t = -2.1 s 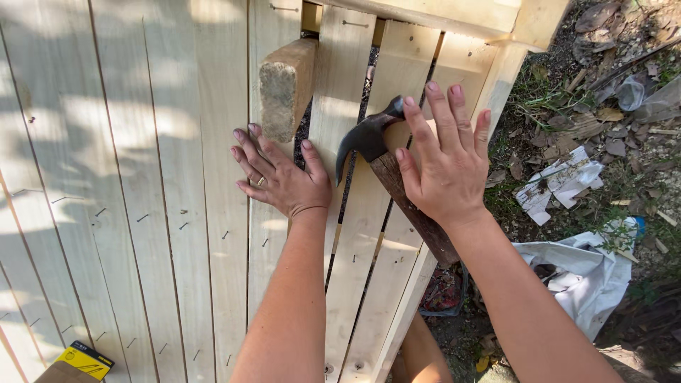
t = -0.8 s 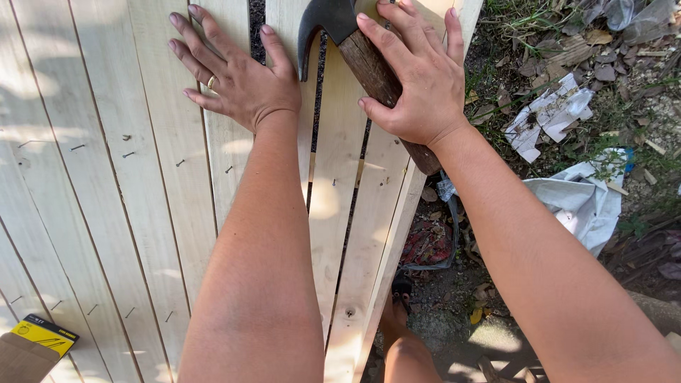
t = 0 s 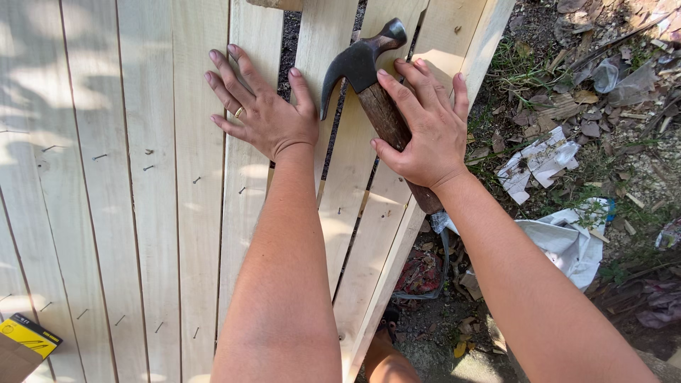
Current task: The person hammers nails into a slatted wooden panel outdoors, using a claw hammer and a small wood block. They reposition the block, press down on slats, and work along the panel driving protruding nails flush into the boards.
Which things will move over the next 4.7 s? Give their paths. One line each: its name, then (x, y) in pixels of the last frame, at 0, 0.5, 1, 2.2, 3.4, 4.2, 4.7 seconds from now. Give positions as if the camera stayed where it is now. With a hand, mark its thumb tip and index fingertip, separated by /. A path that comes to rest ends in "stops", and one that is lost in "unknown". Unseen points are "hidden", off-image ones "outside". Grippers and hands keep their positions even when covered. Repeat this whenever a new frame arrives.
claw hammer with wooden handle: (382, 115) (382, 115) (382, 115) (444, 44) (410, 23) (416, 27) outside
small wood block: (277, 4) (277, 4) (277, 4) (277, 4) (171, 143) (112, 132) (112, 132)
left hand: (292, 67)/(228, 37) (283, 82)/(226, 51) (298, 112)/(241, 74) (325, 106)/(286, 79) (179, 174)/(193, 162) (351, 88)/(315, 85) (345, 80)/(308, 76)
right hand: (375, 144)/(381, 74) (374, 152)/(386, 101) (374, 161)/(389, 106) (447, 74)/(442, 30) (413, 52)/outside (413, 55)/(396, 12) outside

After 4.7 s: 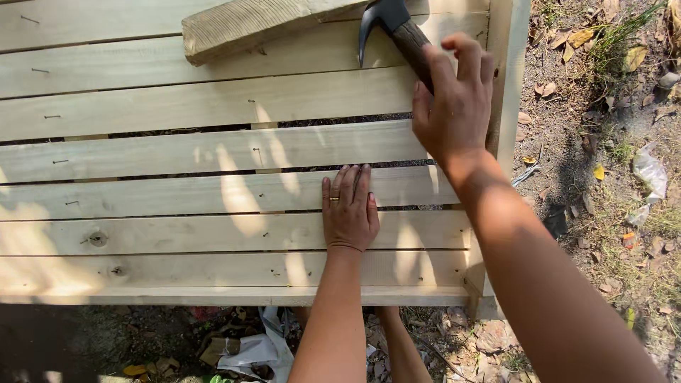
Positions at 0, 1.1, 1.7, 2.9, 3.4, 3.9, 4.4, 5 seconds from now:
claw hammer with wooden handle: (413, 45) (417, 56) (417, 56) (417, 56) (417, 56) (417, 56) (417, 56) (469, 116)
left hand: (371, 196)/(365, 166) (381, 182)/(373, 166) (388, 192)/(378, 168) (385, 201)/(395, 169) (390, 197)/(396, 168) (386, 196)/(394, 156) (400, 183)/(394, 151) (404, 182)/(399, 150)
right hand: (420, 88)/(424, 56) (390, 195)/(409, 169) (398, 198)/(413, 166) (395, 195)/(406, 167) (396, 222)/(421, 194) (394, 220)/(416, 189) (434, 191)/(435, 166) (459, 170)/(471, 159)

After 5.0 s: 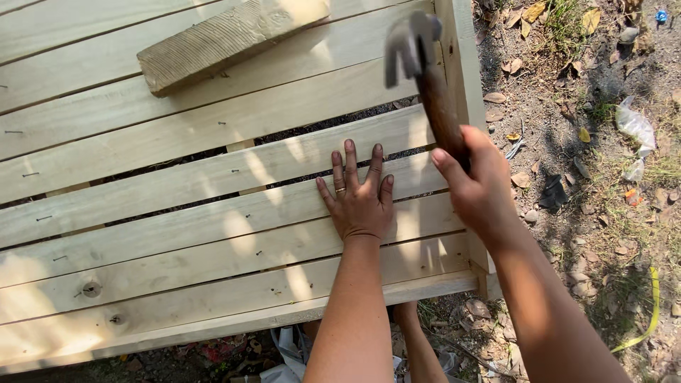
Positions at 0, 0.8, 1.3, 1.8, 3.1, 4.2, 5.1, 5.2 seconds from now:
claw hammer with wooden handle: (434, 98) (511, 250) (498, 238) (460, 207) (470, 207) (463, 252) (513, 174) (512, 175)
left hand: (390, 178)/(378, 147) (390, 176)/(380, 143) (389, 175)/(378, 140) (392, 174)/(379, 140) (395, 172)/(383, 136) (369, 223)/(344, 193) (409, 145)/(391, 116) (407, 145)/(390, 117)
right hand: (437, 153)/(447, 140) (488, 276)/(479, 274) (481, 265)/(474, 251) (452, 237)/(453, 249) (463, 226)/(458, 247) (456, 277)/(448, 293) (469, 211)/(478, 210) (470, 211)/(478, 211)

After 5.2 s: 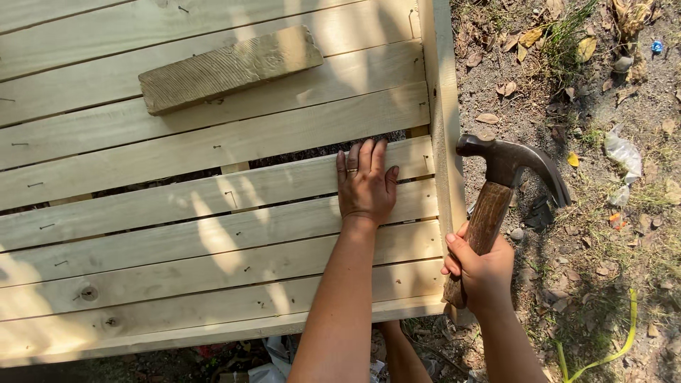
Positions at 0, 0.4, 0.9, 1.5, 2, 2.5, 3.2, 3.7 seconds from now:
claw hammer with wooden handle: (490, 210) (489, 212) (452, 213) (449, 201) (461, 200) (481, 215) (458, 201) (492, 175)
left hand: (396, 168)/(381, 140) (395, 167)/(383, 140) (397, 166)/(384, 139) (405, 163)/(393, 135) (400, 165)/(381, 127) (396, 161)/(384, 126) (384, 165)/(368, 131) (377, 134)/(368, 98)
right hand: (450, 238)/(458, 238) (450, 238)/(456, 241) (434, 241)/(439, 239) (435, 235)/(445, 231) (439, 231)/(438, 234) (442, 224)/(446, 227) (439, 220)/(438, 230) (448, 202)/(457, 199)

